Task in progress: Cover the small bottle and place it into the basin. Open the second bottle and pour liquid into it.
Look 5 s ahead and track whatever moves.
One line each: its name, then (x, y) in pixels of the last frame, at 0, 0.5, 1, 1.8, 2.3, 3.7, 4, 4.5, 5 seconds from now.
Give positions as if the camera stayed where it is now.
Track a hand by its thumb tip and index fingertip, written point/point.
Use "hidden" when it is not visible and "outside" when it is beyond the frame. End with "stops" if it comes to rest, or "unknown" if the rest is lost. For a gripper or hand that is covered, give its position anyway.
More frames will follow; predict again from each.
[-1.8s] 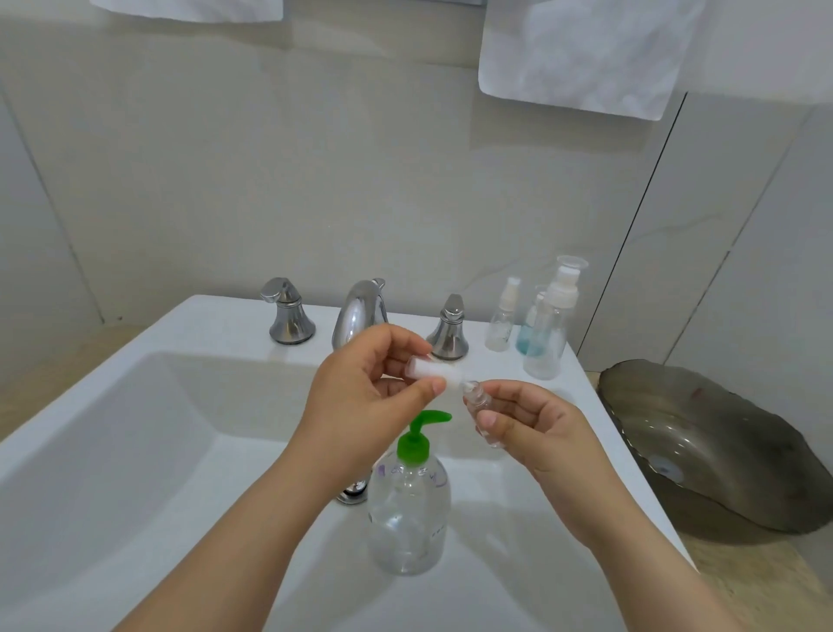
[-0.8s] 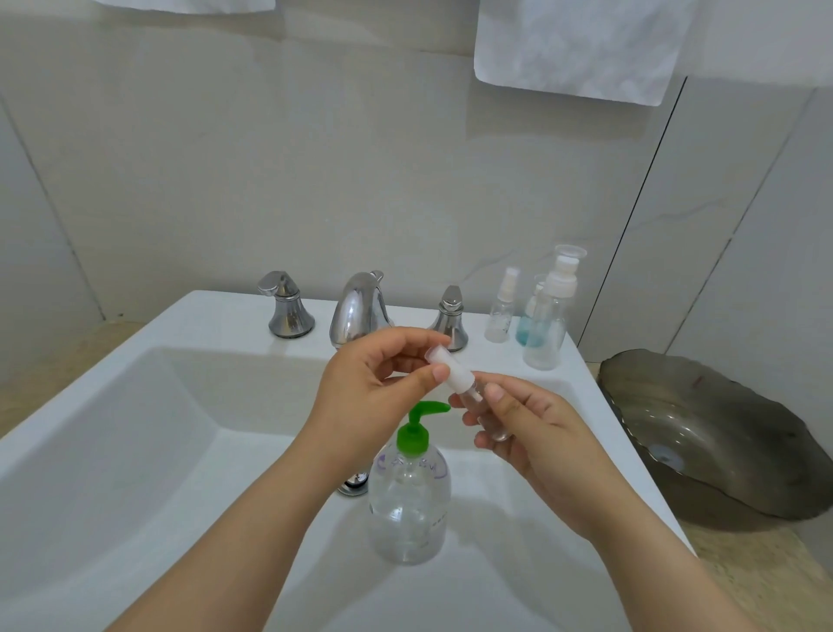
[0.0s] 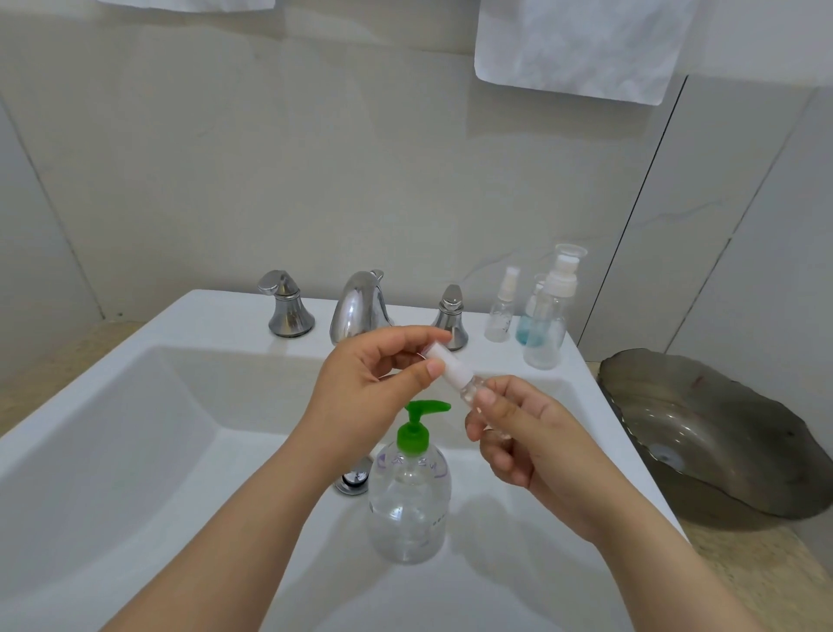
small clear bottle: (485, 405) (486, 405) (481, 406) (475, 400) (492, 412) (660, 438) (654, 441) stops
small white spray cap: (450, 365) (447, 363) (444, 363) (441, 360) (467, 371) (668, 413) (664, 420) stops
left hand: (448, 365)/(453, 334) (435, 363)/(447, 332) (434, 362)/(446, 332) (448, 349)/(443, 335) (450, 367)/(456, 333) (480, 408)/(489, 380) (477, 404)/(489, 378) (465, 390)/(471, 365) (459, 383)/(466, 359)
right hand: (474, 392)/(462, 404) (495, 374)/(454, 407) (475, 386)/(456, 393) (485, 387)/(454, 412) (473, 419)/(477, 404) (646, 430)/(659, 441) (646, 405)/(660, 382) (554, 325)/(592, 302) (538, 332)/(552, 322)

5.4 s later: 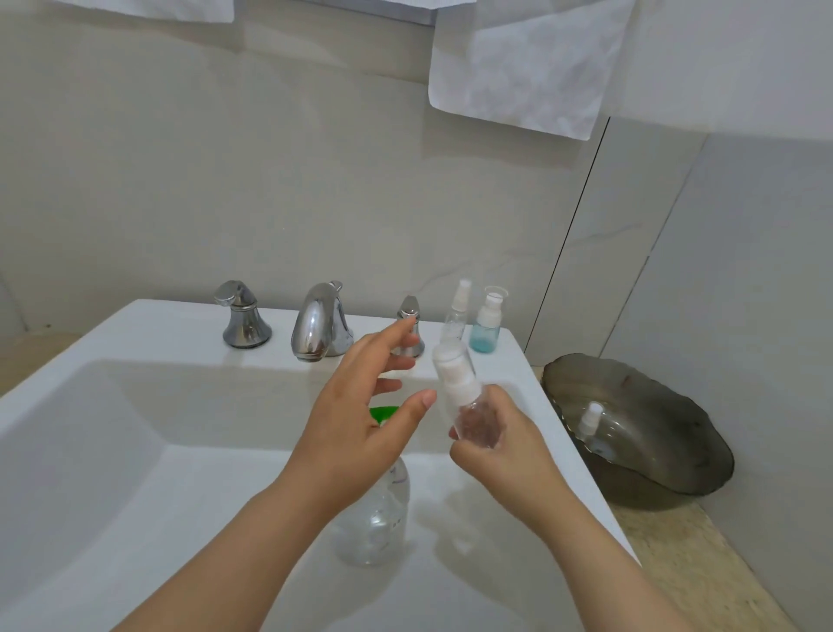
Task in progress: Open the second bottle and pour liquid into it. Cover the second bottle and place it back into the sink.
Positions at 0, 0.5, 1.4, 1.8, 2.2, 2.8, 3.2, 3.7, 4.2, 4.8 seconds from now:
tall clear bottle: (476, 422) (467, 425) (465, 433) (460, 435) (458, 430) (465, 428) (468, 428) (467, 430) (492, 398) (562, 365)
white pump cap with clear cover: (456, 373) (412, 388) (410, 398) (392, 398) (398, 390) (405, 390) (404, 393) (401, 397) (388, 379) (456, 337)
left hand: (426, 392)/(420, 322) (414, 408)/(424, 355) (422, 430)/(427, 380) (450, 413)/(380, 399) (438, 412)/(408, 371) (425, 419)/(418, 331) (420, 415)/(425, 351) (417, 419)/(425, 376) (399, 369)/(377, 385) (455, 330)/(457, 343)
right hand: (456, 447)/(462, 426) (437, 451)/(438, 412) (431, 460)/(430, 413) (425, 462)/(425, 412) (426, 456)/(428, 408) (432, 454)/(434, 409) (428, 454)/(433, 409) (428, 454)/(434, 409) (458, 416)/(470, 380) (539, 357)/(548, 359)

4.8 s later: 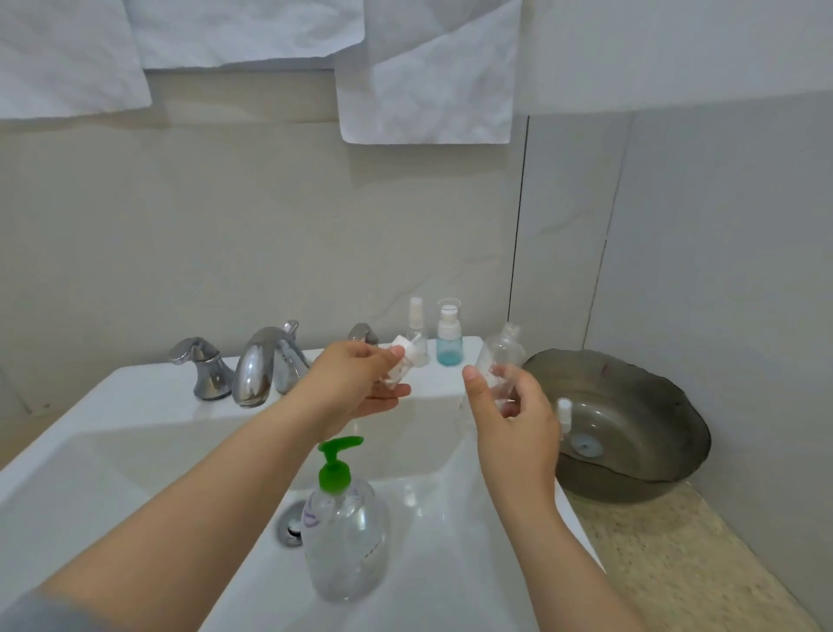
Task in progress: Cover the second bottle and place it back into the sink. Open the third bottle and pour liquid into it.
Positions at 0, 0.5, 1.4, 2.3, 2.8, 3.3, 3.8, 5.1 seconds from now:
tall clear bottle: (497, 371) (489, 366) (423, 460) (405, 465) (405, 468) (403, 461) (401, 465) (400, 469)
left hand: (400, 352)/(404, 364) (415, 364)/(405, 363) (329, 478)/(330, 441) (346, 488)/(345, 447) (350, 490)/(355, 461) (340, 476)/(345, 446) (342, 478)/(350, 454) (345, 479)/(346, 464)
right hand: (474, 367)/(490, 366) (463, 364)/(479, 363) (399, 481)/(401, 444) (390, 487)/(393, 445) (391, 494)/(391, 450) (392, 484)/(393, 438) (392, 492)/(390, 442) (389, 495)/(389, 446)

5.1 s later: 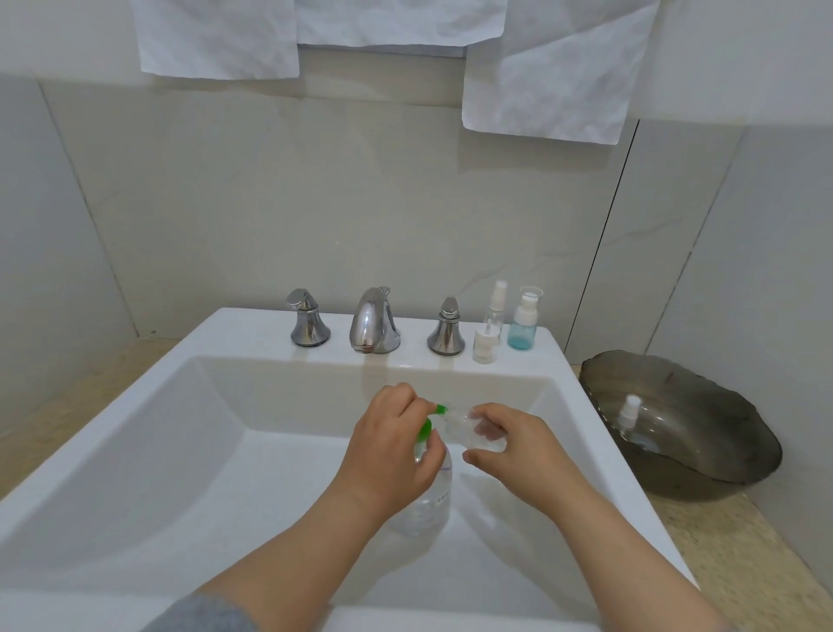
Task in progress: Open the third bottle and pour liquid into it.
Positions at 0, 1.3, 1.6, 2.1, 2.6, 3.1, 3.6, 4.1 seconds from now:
left hand: (434, 429)/(431, 418) (435, 392)/(442, 427) (429, 405)/(442, 434) (431, 401)/(438, 434) (445, 394)/(441, 419) (441, 408)/(435, 435) (450, 389)/(439, 415) (448, 402)/(439, 429)

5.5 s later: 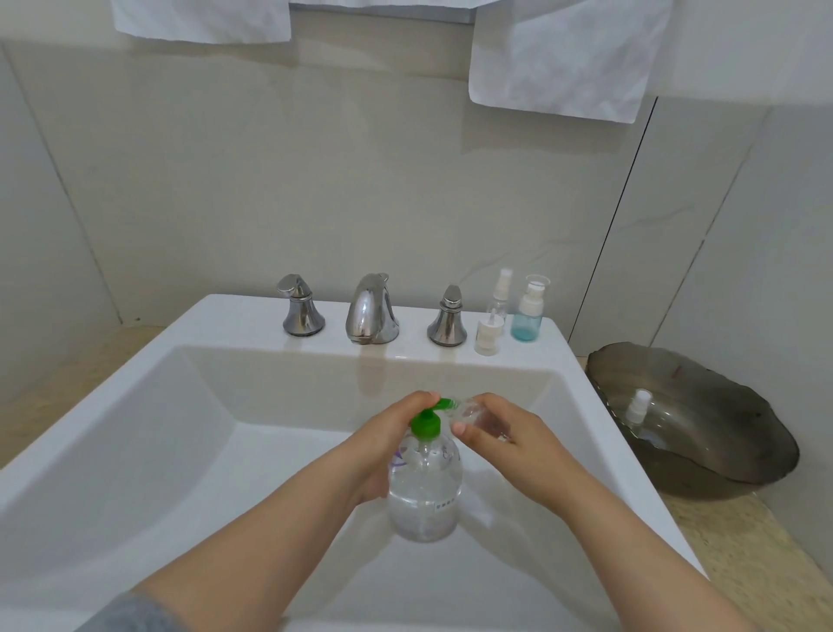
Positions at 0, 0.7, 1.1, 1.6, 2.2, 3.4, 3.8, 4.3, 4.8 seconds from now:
left hand: (447, 398)/(450, 423) (448, 388)/(454, 414) (449, 399)/(452, 420) (446, 403)/(450, 421) (449, 387)/(448, 414) (451, 381)/(450, 404) (449, 392)/(449, 414) (438, 407)/(449, 417) (452, 380)/(451, 403)
right hand: (455, 423)/(461, 419) (454, 418)/(459, 407) (455, 421)/(459, 409) (454, 426)/(460, 414) (454, 416)/(462, 400) (454, 416)/(462, 398) (453, 418)/(461, 398) (452, 428)/(460, 408) (454, 418)/(462, 398)

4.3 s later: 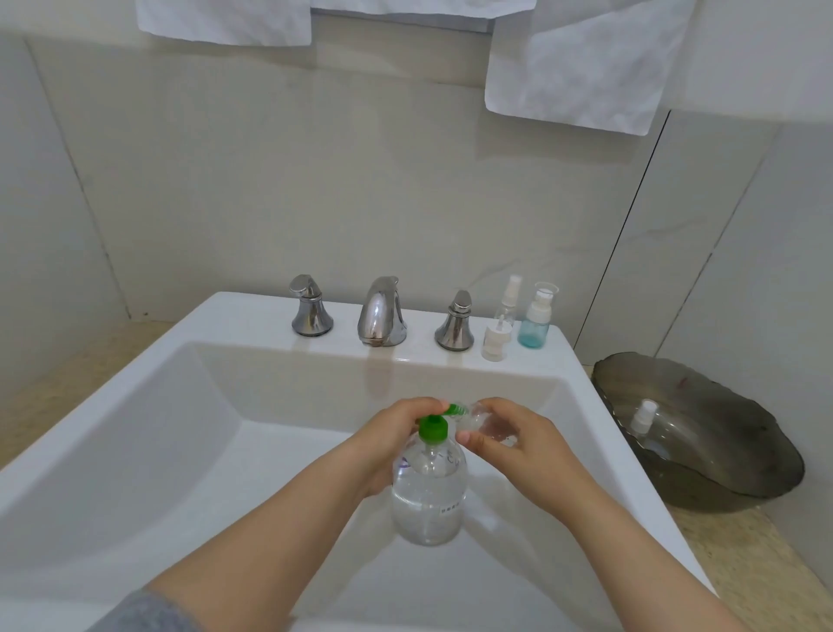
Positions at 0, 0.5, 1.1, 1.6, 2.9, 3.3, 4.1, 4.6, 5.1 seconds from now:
left hand: (445, 411)/(455, 421) (461, 385)/(458, 407) (459, 406)/(456, 421) (451, 392)/(453, 415) (457, 402)/(457, 415) (453, 384)/(455, 410) (446, 406)/(457, 422) (458, 377)/(454, 410) (449, 404)/(455, 419)

